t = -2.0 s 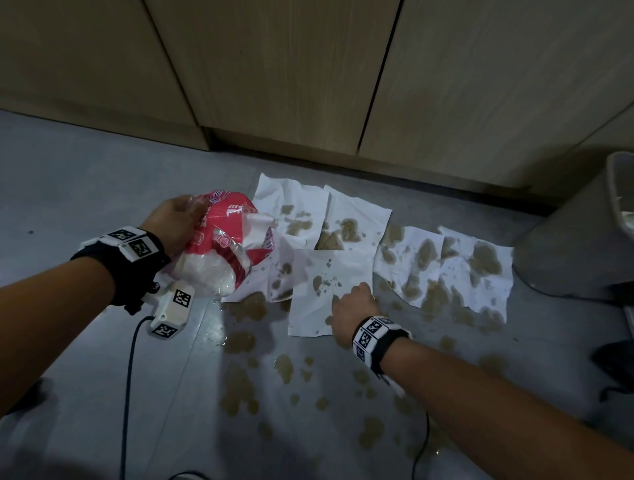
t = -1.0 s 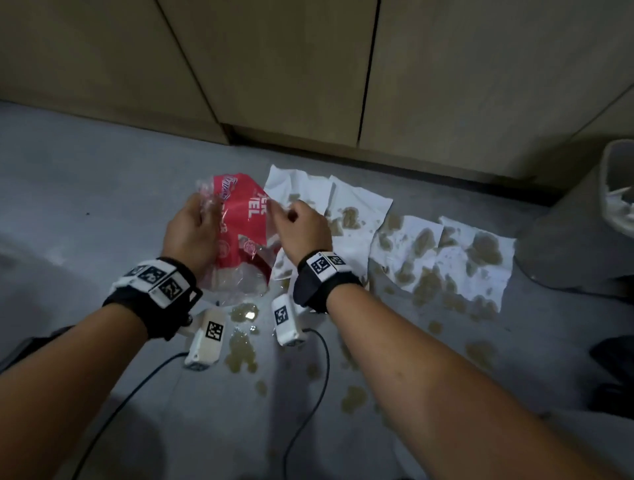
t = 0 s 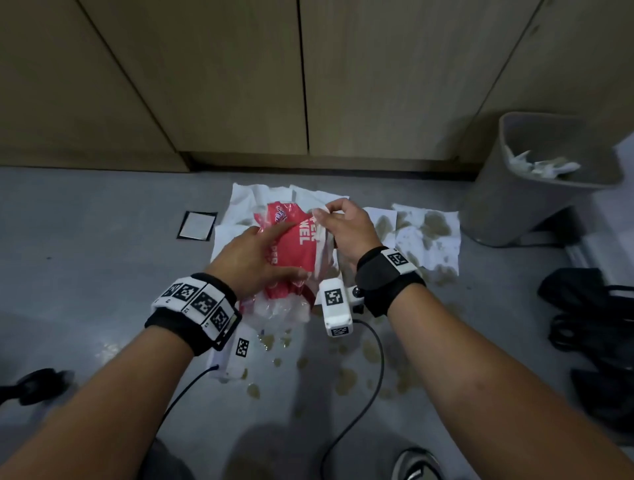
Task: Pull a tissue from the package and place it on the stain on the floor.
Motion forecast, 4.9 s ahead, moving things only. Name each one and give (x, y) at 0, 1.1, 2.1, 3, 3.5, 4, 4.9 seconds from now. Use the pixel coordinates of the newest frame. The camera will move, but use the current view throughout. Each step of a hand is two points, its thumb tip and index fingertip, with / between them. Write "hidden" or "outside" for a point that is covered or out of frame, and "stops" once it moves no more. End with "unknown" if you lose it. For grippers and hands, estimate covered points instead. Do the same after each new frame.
red and clear plastic paper towel package: (285, 255) (242, 257) (258, 265) (285, 258) (302, 262) (290, 254) (298, 251)
white paper tissue: (322, 242) (358, 244) (360, 279) (353, 287) stops
white paper tissue: hidden (285, 217) (304, 233) (340, 243) (374, 242) (354, 236) (368, 230)
left hand: (310, 274)/(294, 218) (255, 252)/(245, 249) (273, 267)/(265, 255) (300, 270)/(273, 238) (315, 261)/(290, 247) (269, 233)/(272, 250) (285, 223)/(291, 239)
right hand: (313, 210)/(321, 214) (399, 221)/(402, 226) (338, 288)/(350, 266) (354, 203)/(360, 224) (380, 200)/(389, 222) (365, 205)/(364, 220) (385, 187)/(382, 207)

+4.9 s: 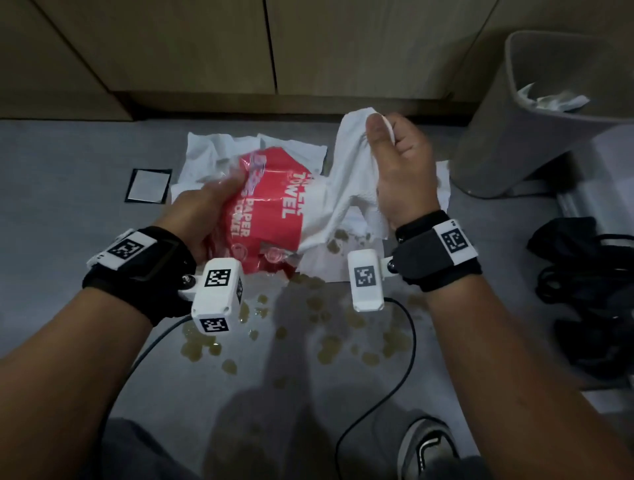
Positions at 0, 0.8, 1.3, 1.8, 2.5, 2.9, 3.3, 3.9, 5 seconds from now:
red and clear plastic paper towel package: (266, 210) (249, 210) (261, 218) (259, 218) (253, 213) (268, 214) (262, 226) (248, 222) (271, 240)
white paper tissue: (352, 178) (400, 231) (411, 259) (414, 258) (421, 250) stops
white paper tissue: hidden (301, 184) (325, 193) (326, 197) (273, 204) (213, 187) (264, 210) (317, 208) (413, 295)
left hand: (246, 175)/(256, 195) (227, 177)/(242, 194) (234, 177)/(249, 197) (235, 172)/(250, 190) (235, 164)/(227, 177) (293, 232)/(283, 168) (281, 232)/(257, 182) (259, 216)/(245, 175) (295, 238)/(280, 199)
right hand: (373, 118)/(368, 148) (446, 206)/(444, 213) (453, 242)/(477, 232) (383, 264)/(398, 240) (298, 188)/(302, 195) (302, 164)/(299, 162) (355, 141)/(355, 131) (352, 177)/(346, 199) (440, 308)/(443, 299)

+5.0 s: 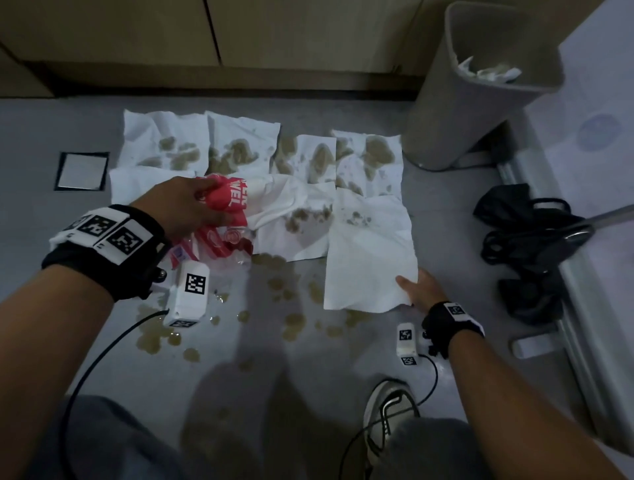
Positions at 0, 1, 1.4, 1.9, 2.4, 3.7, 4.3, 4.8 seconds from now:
red and clear plastic paper towel package: (220, 220) (209, 231) (217, 230) (226, 226) (182, 218) (176, 223) (171, 227) (179, 219)
white paper tissue: (369, 265) (374, 285) (331, 312) stops
white paper tissue: (272, 198) (264, 207) (265, 206) (276, 185) (316, 175) (302, 306) (277, 324) (277, 324)
white paper tissue: hidden hidden hidden hidden (213, 180) (208, 187) (207, 195) (203, 183)
left hand: (244, 216)/(227, 177) (227, 221)/(219, 180) (234, 224)/(226, 185) (242, 214)/(215, 179) (195, 201)/(176, 172) (187, 202)/(170, 173) (186, 212)/(164, 178) (192, 208)/(159, 171)
right hand: (396, 277)/(399, 268) (350, 287)/(365, 262) (292, 182)/(287, 208) (315, 153)/(308, 163) (374, 145)/(365, 149) (286, 305)/(296, 271) (242, 179)/(234, 204) (225, 153)/(236, 170)

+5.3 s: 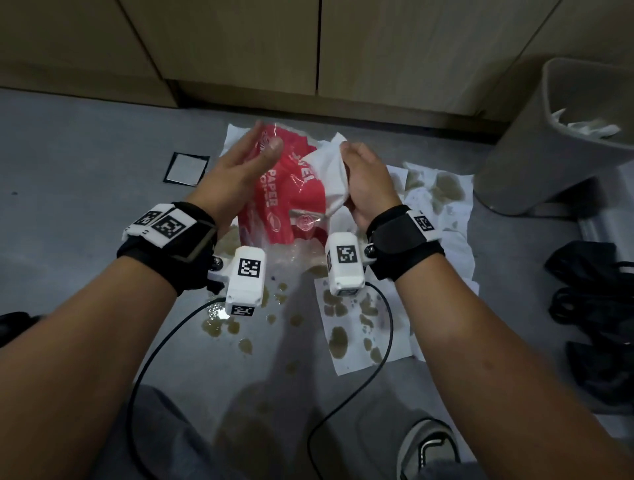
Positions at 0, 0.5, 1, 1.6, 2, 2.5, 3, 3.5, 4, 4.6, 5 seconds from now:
red and clear plastic paper towel package: (282, 196) (280, 210) (296, 196) (240, 185) (226, 192) (191, 190) (195, 196) (196, 200) (205, 202) (170, 218) (91, 210)
white paper tissue: (332, 173) (321, 177) (363, 127) (324, 147) (377, 144) (317, 278) (307, 308) (309, 309) (276, 330) stops
white paper tissue: hidden hidden hidden hidden (265, 162) (235, 161) (237, 172) (244, 177) (250, 199) (277, 181) (234, 215)
white paper tissue: hidden hidden hidden hidden hidden hidden hidden hidden hidden (204, 199) (119, 173)
left hand: (287, 146)/(264, 126) (270, 150)/(283, 155) (257, 158)/(262, 152) (238, 183)/(212, 136) (212, 190)/(185, 137) (181, 184)/(141, 130) (187, 189)/(150, 134) (192, 191)/(157, 136) (198, 194)/(184, 129) (136, 193)/(155, 173) (45, 191)/(55, 154)
right hand: (341, 147)/(332, 158) (314, 143)/(321, 159) (456, 95)/(448, 111) (372, 142)/(376, 170) (421, 132)/(412, 149) (346, 236)/(348, 244) (331, 261)/(353, 239) (290, 313)/(302, 282) (287, 162)/(279, 179) (352, 141)/(346, 147) (294, 199)/(293, 208)

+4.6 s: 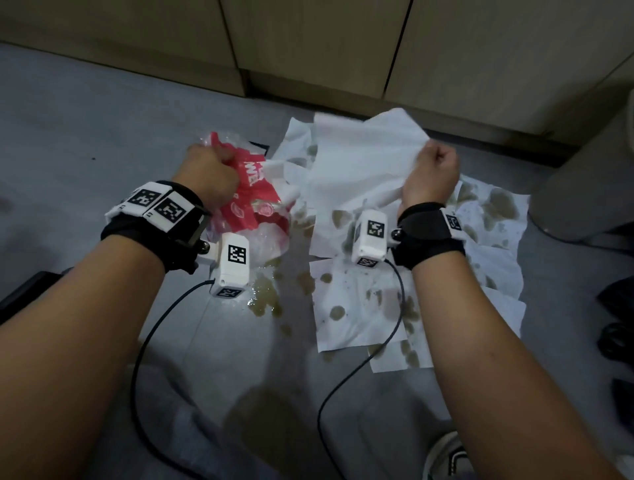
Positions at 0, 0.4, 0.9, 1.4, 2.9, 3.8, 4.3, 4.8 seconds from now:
red and clear plastic paper towel package: (250, 196) (190, 179) (175, 195) (207, 191) (241, 181) (175, 132) (184, 159) (212, 157)
white paper tissue: (362, 173) (306, 201) (285, 241) (303, 240) (282, 231) stops
white paper tissue: (282, 183) (216, 148) (212, 166) (251, 169) (317, 109) (297, 207) (266, 287) (271, 303)
white paper tissue: hidden hidden hidden hidden hidden (177, 24) (210, 66) (243, 70)
left hand: (227, 169)/(242, 153) (159, 156)/(169, 125) (138, 163)/(143, 128) (179, 158)/(184, 128) (242, 162)/(225, 134) (152, 110)/(155, 106) (160, 133)/(165, 125) (191, 130)/(194, 124)
right hand: (430, 144)/(424, 150) (357, 195)/(354, 203) (324, 219)/(325, 225) (288, 257)/(298, 237) (378, 81)/(367, 95) (333, 198)/(332, 211) (302, 257)/(305, 239) (295, 264)/(306, 235)

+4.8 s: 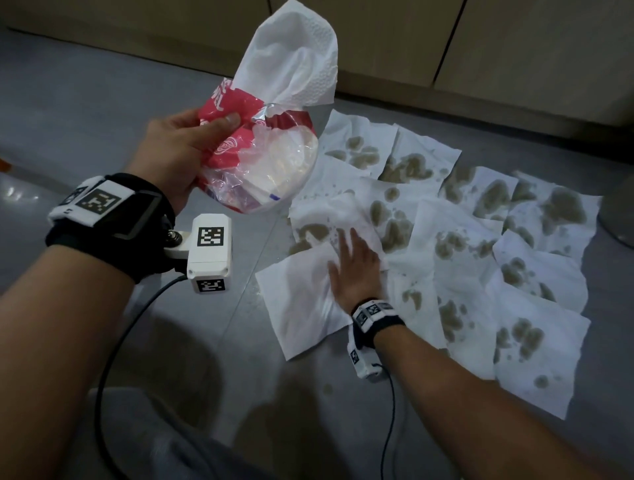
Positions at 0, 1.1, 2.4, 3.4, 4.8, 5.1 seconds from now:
red and clear plastic paper towel package: (256, 148) (290, 174) (183, 165) (214, 178) (414, 182) (409, 175)
white paper tissue: (290, 57) (345, 127) (287, 223) (293, 235) (393, 261) (393, 261)
white paper tissue: hidden hidden (203, 119) (242, 137) (449, 173) (446, 163)
left hand: (236, 121)/(239, 115) (289, 151)/(276, 118) (179, 144)/(151, 107) (213, 157)/(174, 112) (437, 159)/(415, 125) (436, 156)/(407, 116)
right hand: (330, 260)/(343, 231) (339, 218)/(330, 220) (332, 213)/(331, 212) (276, 260)/(282, 237) (460, 172)/(453, 173) (449, 169)/(443, 175)

